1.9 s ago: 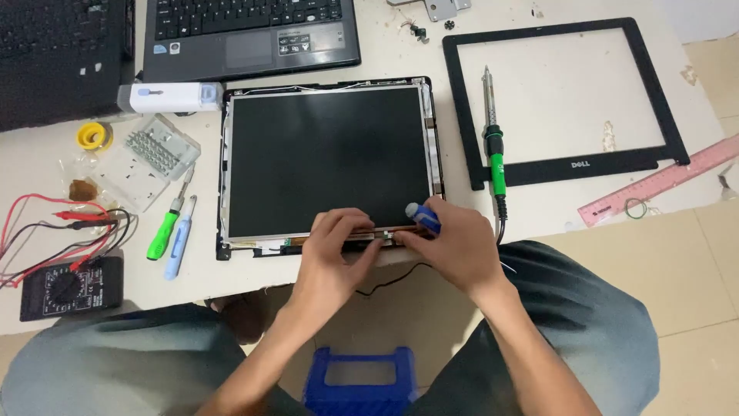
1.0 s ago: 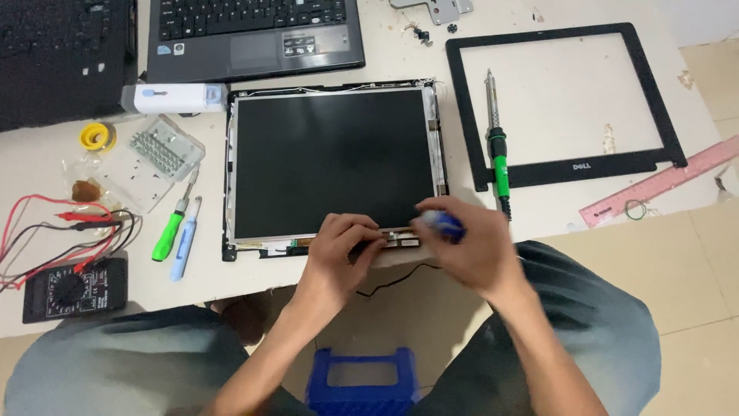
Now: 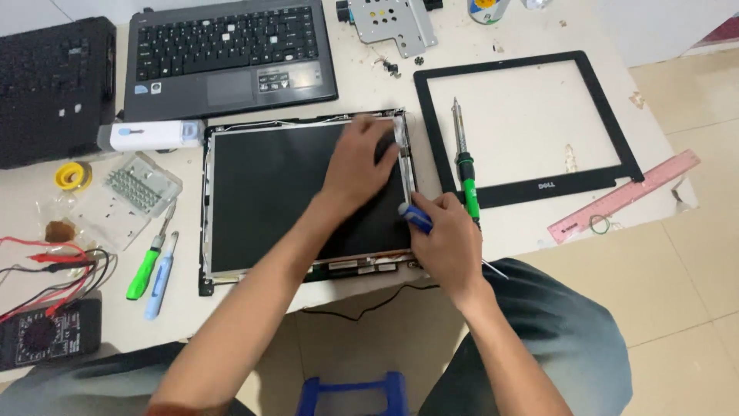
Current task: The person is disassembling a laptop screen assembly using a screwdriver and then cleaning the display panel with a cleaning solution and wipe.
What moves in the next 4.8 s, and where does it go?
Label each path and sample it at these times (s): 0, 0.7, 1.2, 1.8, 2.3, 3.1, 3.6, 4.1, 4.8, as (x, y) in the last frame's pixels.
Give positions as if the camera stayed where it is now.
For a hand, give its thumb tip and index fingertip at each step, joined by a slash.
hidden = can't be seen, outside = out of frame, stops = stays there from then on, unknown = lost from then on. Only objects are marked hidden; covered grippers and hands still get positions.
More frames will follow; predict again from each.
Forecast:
blue and grey screwdriver: (423, 222) (418, 114) (417, 112) (417, 116) (419, 110) (415, 106) (415, 108) (417, 110) (425, 108)
left hand: (395, 146)/(396, 126) (379, 117)/(384, 110) (380, 115)/(388, 105) (393, 121)/(396, 111) (380, 114)/(385, 112) (369, 122)/(372, 119) (373, 121)/(383, 114) (375, 121)/(385, 111) (387, 128)/(385, 109)
right hand: (411, 222)/(412, 199) (408, 126)/(417, 136) (406, 122)/(415, 134) (407, 125)/(413, 135) (406, 118)/(408, 124) (402, 117)/(410, 124) (402, 121)/(410, 126) (400, 123)/(406, 121) (404, 119)/(404, 114)

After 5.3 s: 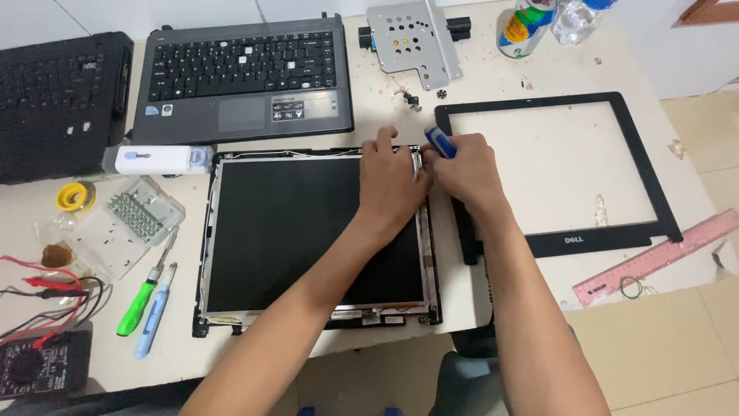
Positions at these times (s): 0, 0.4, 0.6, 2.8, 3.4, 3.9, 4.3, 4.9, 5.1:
blue and grey screwdriver: (443, 144) (462, 134) (481, 134) hidden (123, 296) (128, 292) (135, 292) (120, 291) (126, 303)
left hand: (418, 170)/(407, 169) (417, 170)/(409, 174) (410, 175)/(409, 177) outside (57, 269)/(69, 249) (62, 263)/(79, 243) (83, 259)/(105, 245) (61, 256)/(76, 236) (73, 255)/(81, 227)
right hand: (428, 154)/(431, 163) (448, 139)/(453, 159) (466, 134)/(465, 154) (424, 155)/(421, 158) (104, 307)/(99, 276) (106, 305)/(110, 269) (114, 305)/(113, 271) (99, 304)/(102, 272) (108, 318)/(106, 285)

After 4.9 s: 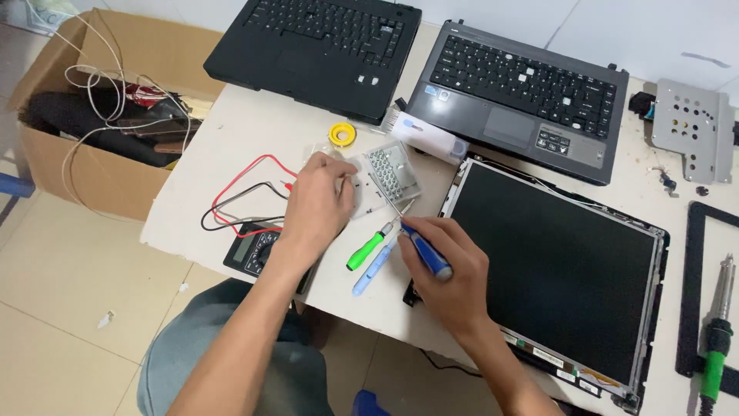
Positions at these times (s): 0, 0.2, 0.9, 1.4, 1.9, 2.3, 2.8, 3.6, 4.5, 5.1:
blue and grey screwdriver: (418, 242) (443, 259) outside outside outside outside outside outside outside outside
tiny screw: hidden hidden hidden (676, 268) (678, 268) (688, 249) outside (689, 226) (696, 227) outside
left hand: (345, 181)/(356, 170) (381, 191)/(389, 170) (588, 228)/(592, 211) (642, 260)/(652, 252) (648, 264)/(652, 251) (681, 283)/(686, 236) (677, 284)/(678, 247) (666, 281)/(673, 242) (667, 264)/(676, 234) (721, 219)/(732, 220)
right hand: (400, 244)/(406, 218) (425, 263)/(430, 236) outside outside outside outside outside outside outside outside

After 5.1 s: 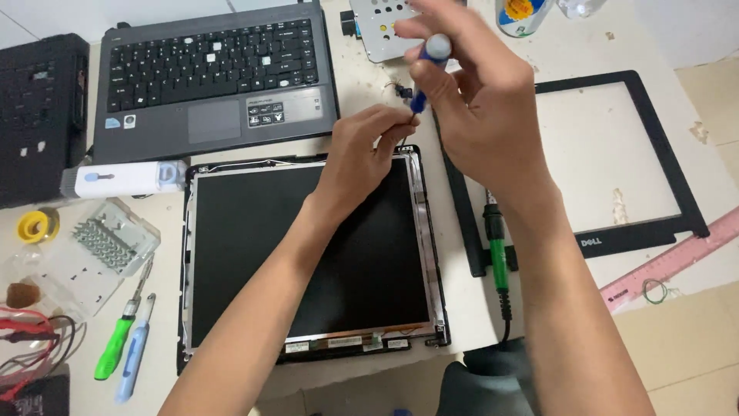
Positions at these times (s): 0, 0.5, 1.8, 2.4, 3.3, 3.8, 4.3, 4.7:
blue and grey screwdriver: (421, 95) (457, 74) (477, 143) (485, 117) (437, 88) (422, 90) (418, 95) (421, 81)
tiny screw: (402, 148) (404, 135) (361, 210) (441, 160) (399, 152) (399, 152) (404, 156) (408, 158)
left hand: (409, 124)/(415, 121) (398, 117)/(407, 95) (358, 212)/(349, 189) (394, 199)/(391, 153) (392, 172)/(391, 155) (390, 172)/(391, 157) (394, 134)/(391, 101) (425, 99)/(437, 89)
right hand: (413, 61)/(413, 13) (443, 27)/(466, 2) (520, 88)/(545, 55) (517, 87)/(543, 13) (451, 52)/outside (418, 61)/(427, 12) (424, 59)/(415, 21) (433, 61)/(424, 9)

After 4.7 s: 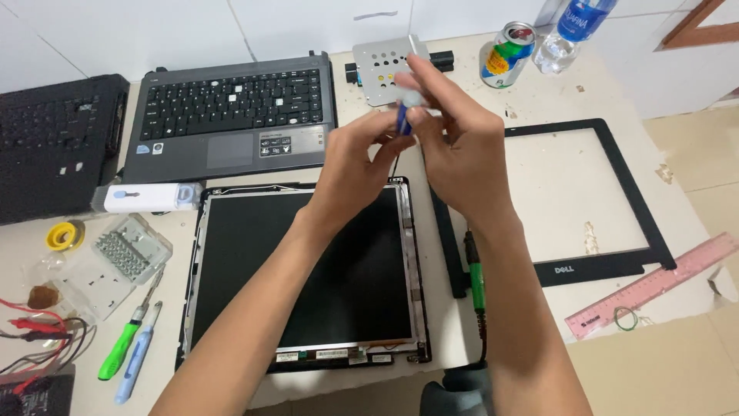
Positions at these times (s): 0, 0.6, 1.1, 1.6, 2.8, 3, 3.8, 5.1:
blue and grey screwdriver: (404, 120) (402, 125) (405, 119) (401, 130) (450, 160) (444, 164) (476, 173) (290, 223)
left hand: (410, 135)/(419, 127) (405, 135)/(412, 127) (403, 137)/(394, 144) (374, 175)/(386, 176) (397, 178)/(398, 173) (396, 181)/(400, 173) (384, 180)/(387, 177) (68, 274)/(75, 267)
right hand: (411, 105)/(405, 68) (407, 106)/(401, 83) (400, 97)/(396, 62) (419, 99)/(410, 101) (481, 139)/(483, 105) (473, 146)/(477, 113) (511, 161)/(520, 152) (319, 212)/(318, 209)

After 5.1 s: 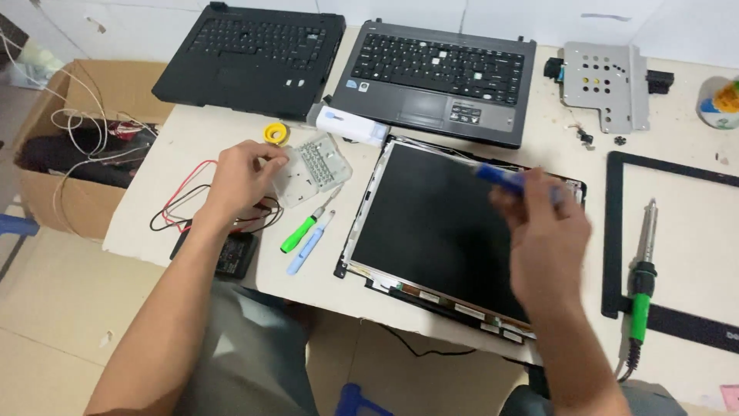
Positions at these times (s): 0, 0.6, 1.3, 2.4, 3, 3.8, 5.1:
blue and grey screwdriver: (499, 178) (322, 218) (309, 206) (378, 215) (386, 215) (400, 230) (406, 228)
tiny screw: hidden hidden hidden (305, 160) (316, 161) (324, 168) (326, 176)
left hand: (284, 160)/(286, 157) (251, 162)/(264, 156) (245, 165)/(259, 155) (303, 163)/(323, 168) (313, 165)/(328, 168) (322, 178)/(329, 163) (323, 187)/(332, 161)
right hand: (542, 176)/(528, 174) (323, 235)/(326, 216) (309, 222)/(318, 207) (392, 236)/(394, 218) (401, 238)/(401, 219) (419, 257)/(417, 235) (424, 258)/(427, 230)

